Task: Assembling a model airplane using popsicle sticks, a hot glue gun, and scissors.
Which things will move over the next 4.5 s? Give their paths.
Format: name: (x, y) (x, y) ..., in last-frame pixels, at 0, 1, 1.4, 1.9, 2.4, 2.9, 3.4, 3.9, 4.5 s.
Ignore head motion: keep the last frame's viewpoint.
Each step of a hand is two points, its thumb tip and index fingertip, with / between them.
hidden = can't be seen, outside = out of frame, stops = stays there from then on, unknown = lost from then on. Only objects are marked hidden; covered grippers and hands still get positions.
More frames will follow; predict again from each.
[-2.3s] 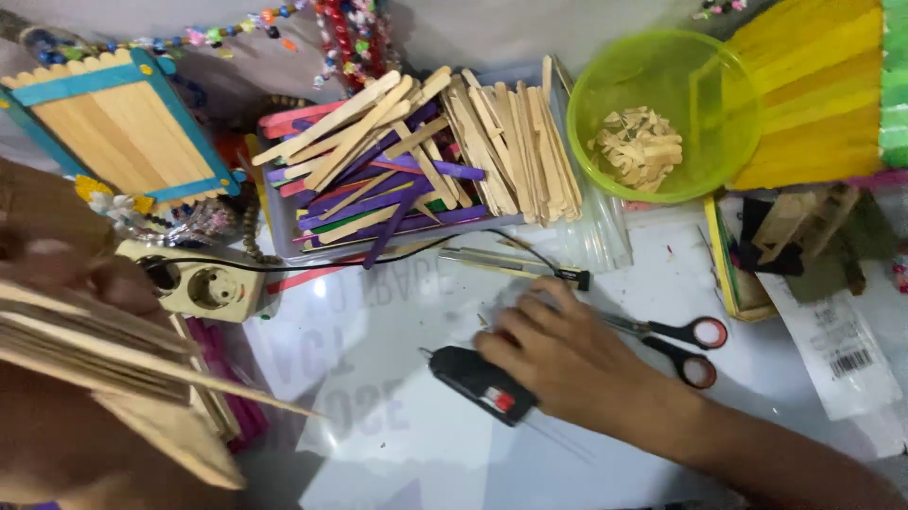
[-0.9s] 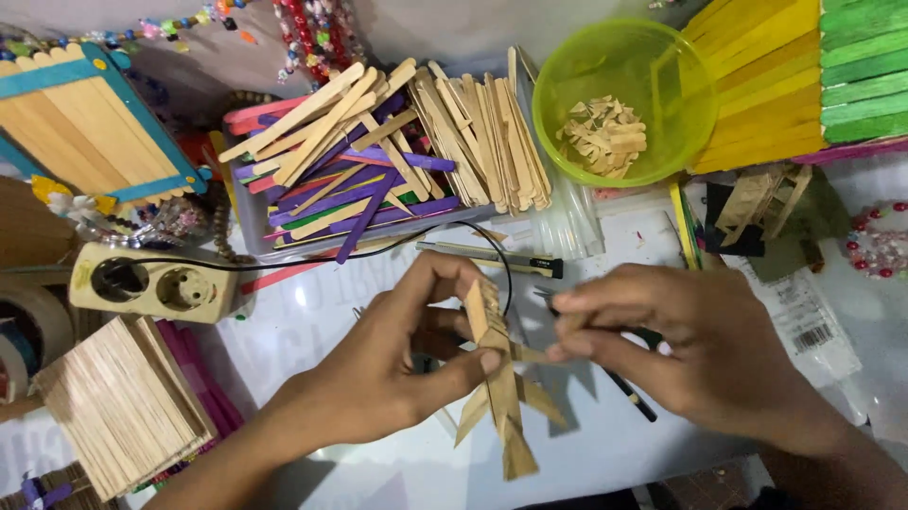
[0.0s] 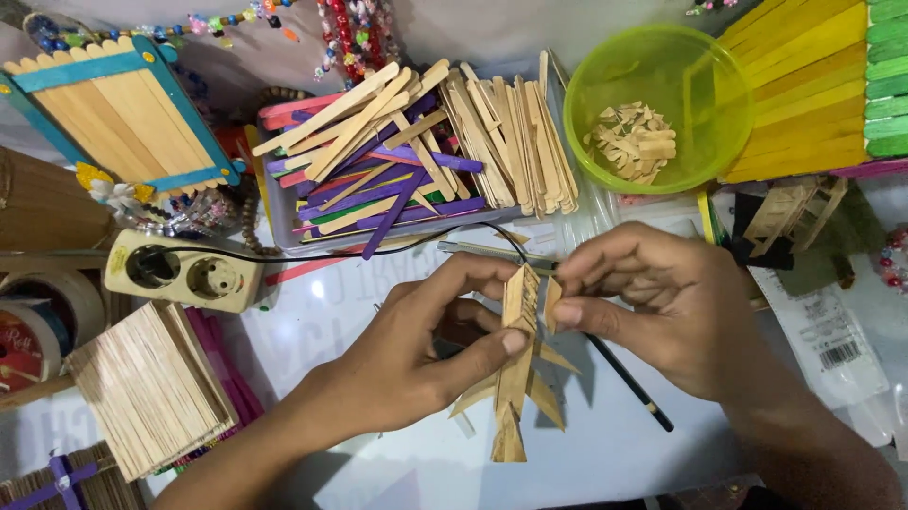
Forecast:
popsicle stick airplane model: (515, 361) (515, 361) (513, 361) (508, 359) (507, 357) (509, 361) (499, 375) (494, 371) (495, 353)
small cut wooden piece: (552, 302) (540, 312) (538, 308) (531, 294) (527, 292) (525, 293) (519, 291) (525, 295) hidden
left hand: (521, 338)/(523, 282) (520, 331)/(527, 288) (520, 329)/(526, 286) (521, 321)/(519, 300) (521, 318)/(520, 301) (523, 321)/(516, 308) (515, 317)/(507, 309) (516, 328)/(519, 310) (516, 340)/(526, 298)
right hand: (557, 315)/(559, 280) (552, 318)/(556, 297) (545, 314)/(550, 293) (540, 311)/(548, 288) (533, 312)/(540, 288) (533, 307)/(539, 290) (526, 309)/(534, 291) (526, 317)/(533, 278) (537, 327)/(532, 273)

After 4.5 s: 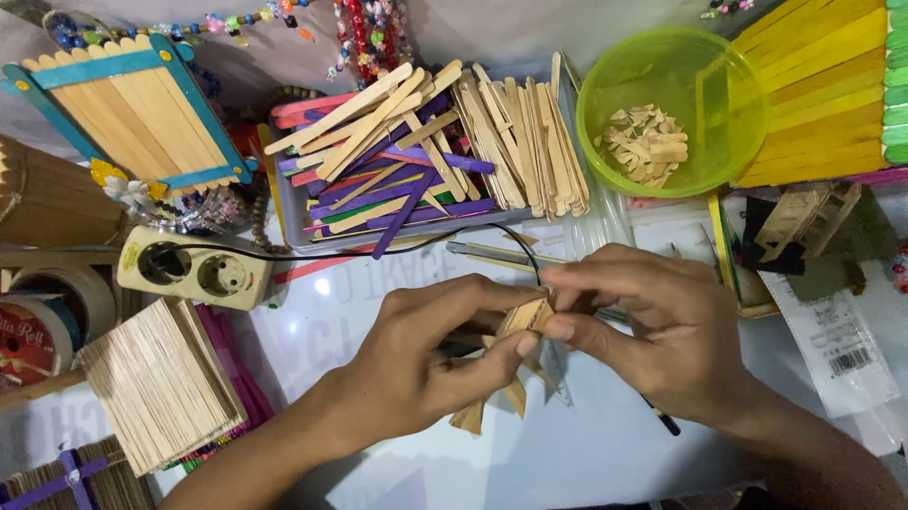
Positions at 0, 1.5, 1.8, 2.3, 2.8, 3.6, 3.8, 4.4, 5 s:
popsicle stick airplane model: (508, 354) (507, 370) (509, 385) (501, 386) (499, 382) (504, 362) (505, 348) (488, 397) (482, 385)
left hand: (530, 342)/(539, 300) (539, 360)/(533, 318) (527, 344)/(548, 306) (532, 346)/(532, 322) (529, 348)/(529, 318) (537, 347)/(535, 305) (530, 345)/(532, 309) (526, 344)/(554, 315) (525, 367)/(565, 320)
right hand: (550, 330)/(546, 275) (548, 350)/(537, 302) (553, 333)/(535, 282) (546, 338)/(531, 283) (547, 347)/(532, 274) (551, 324)/(548, 283) (545, 330)/(539, 301) (559, 321)/(539, 292) (565, 330)/(555, 311)

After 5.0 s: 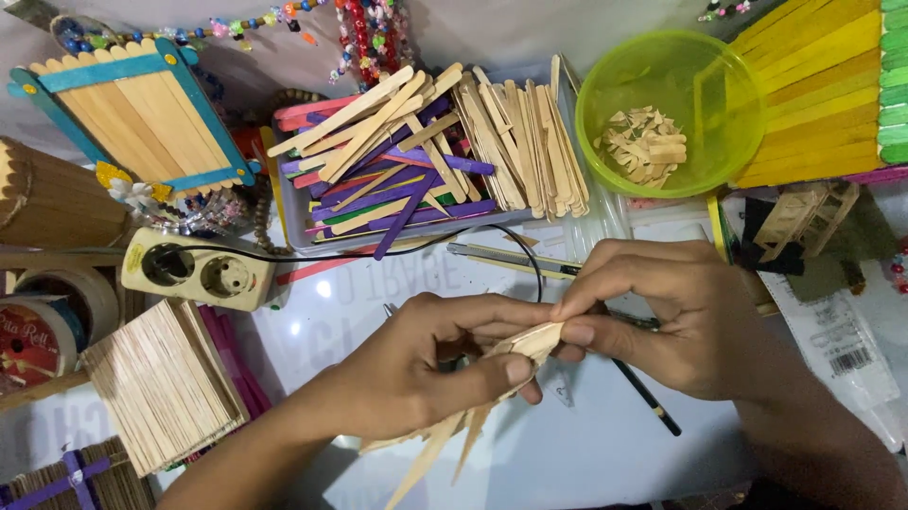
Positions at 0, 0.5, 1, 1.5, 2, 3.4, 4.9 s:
popsicle stick airplane model: (482, 385) (503, 354) (514, 359) (523, 341) (527, 341) (522, 346) (578, 309)
left hand: (525, 367)/(565, 320) (525, 362)/(547, 285) (530, 368)/(541, 264) (532, 359)/(532, 291) (535, 359)/(521, 299) (522, 354)/(513, 279) (358, 237)/(308, 183)
right hand: (565, 330)/(555, 311) (548, 342)/(542, 301) (553, 347)/(549, 268) (553, 322)/(561, 309) (553, 327)/(552, 310) (546, 340)/(548, 306) (556, 346)/(581, 280)

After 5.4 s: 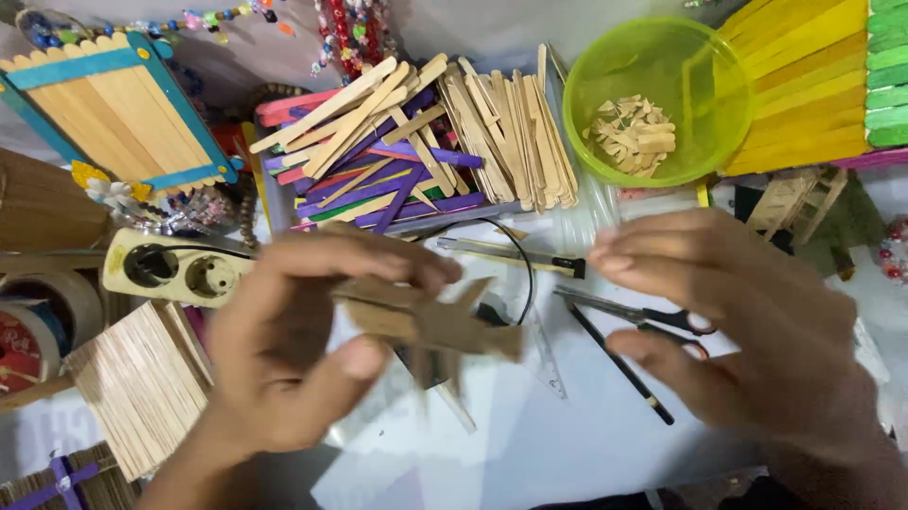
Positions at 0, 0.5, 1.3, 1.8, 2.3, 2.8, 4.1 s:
popsicle stick airplane model: (430, 323) (366, 320) (420, 334) (446, 316) (501, 326) (473, 349) (463, 369)
small cut wooden piece: (511, 234) (511, 234) (501, 233) (501, 248) (501, 291) (553, 251) (533, 255)
left hand: (375, 351)/(389, 267) (324, 322)/(349, 235) (412, 285)/(463, 235) (433, 279)/(479, 230) (479, 305)/(510, 254) (496, 319)/(468, 287) (507, 343)/(507, 299)
right hand: (605, 346)/(602, 267) (528, 281)/(483, 270) (519, 237)/(526, 237) (573, 264)/(578, 258) (522, 294)/(535, 264) (559, 275)/(534, 261) (537, 291)/(521, 272)

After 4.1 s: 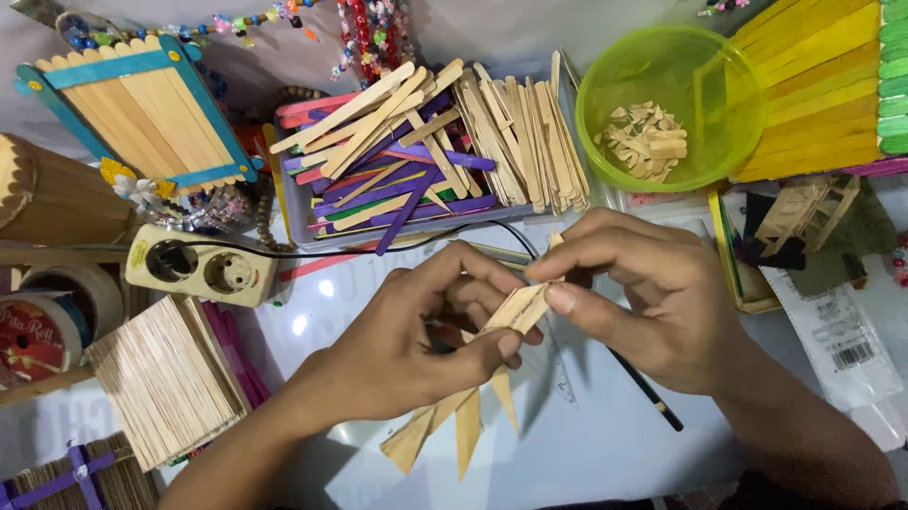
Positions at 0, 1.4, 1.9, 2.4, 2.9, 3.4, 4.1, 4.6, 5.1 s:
popsicle stick airplane model: (475, 366) (501, 338) (495, 347) (494, 345) (491, 328) (502, 347) (486, 361) (471, 368) (468, 364)
small cut wooden piece: (555, 245) (568, 272) (555, 275) (557, 275) hidden hidden hidden hidden hidden
left hand: (519, 341)/(519, 298) (525, 347)/(505, 314) (519, 350)/(519, 322) (525, 351)/(524, 329) (526, 342)/(519, 276) (528, 329)/(530, 276) (518, 316)/(549, 296) (519, 331)/(538, 303) (520, 323)/(540, 301)
right hand: (549, 290)/(534, 272) (554, 321)/(551, 305) (546, 323)/(540, 306) (548, 320)/(542, 308) (549, 306)/(542, 270) (534, 296)/(545, 283) (554, 294)/(552, 277) (558, 301)/(549, 286) (554, 305)/(546, 287)

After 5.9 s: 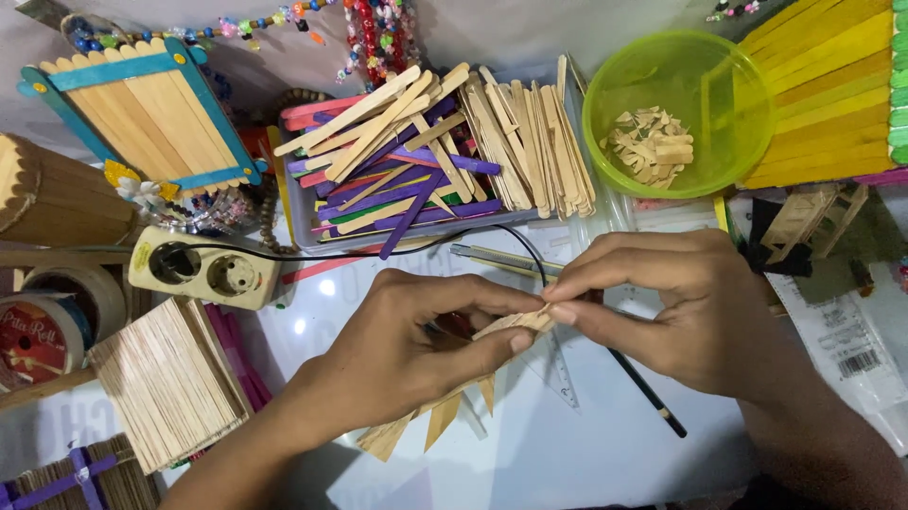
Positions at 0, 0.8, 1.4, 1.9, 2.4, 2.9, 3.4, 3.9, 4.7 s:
popsicle stick airplane model: (468, 371) (468, 367) (464, 375) (412, 342) (361, 326) (286, 306) (263, 313) (290, 337) (523, 374)
small cut wooden piece: hidden hidden (537, 327) (636, 298) (631, 291) (628, 286) (625, 282) (625, 282) hidden
plain wooden popsicle stick: hidden hidden hidden hidden (429, 230) (422, 242) (416, 252) (399, 270) (630, 231)
thin red stick: (328, 265) (328, 265) (328, 265) (328, 265) (328, 265) (328, 265) (328, 265) (359, 294) (559, 240)
left hand: (532, 338)/(548, 307) (528, 337)/(537, 305) (507, 321)/(542, 306) (471, 301)/(483, 249) (378, 283)/(387, 235) (226, 295)/(191, 243) (200, 309)/(170, 247) (232, 339)/(198, 277) (497, 411)/(497, 362)
right hand: (552, 314)/(544, 295) (558, 320)/(546, 279) (567, 344)/(553, 325) (674, 303)/(660, 285) (662, 327)/(652, 307) (500, 271)/(472, 256) (482, 271)/(460, 259) (479, 272)/(468, 270) (657, 273)/(664, 243)

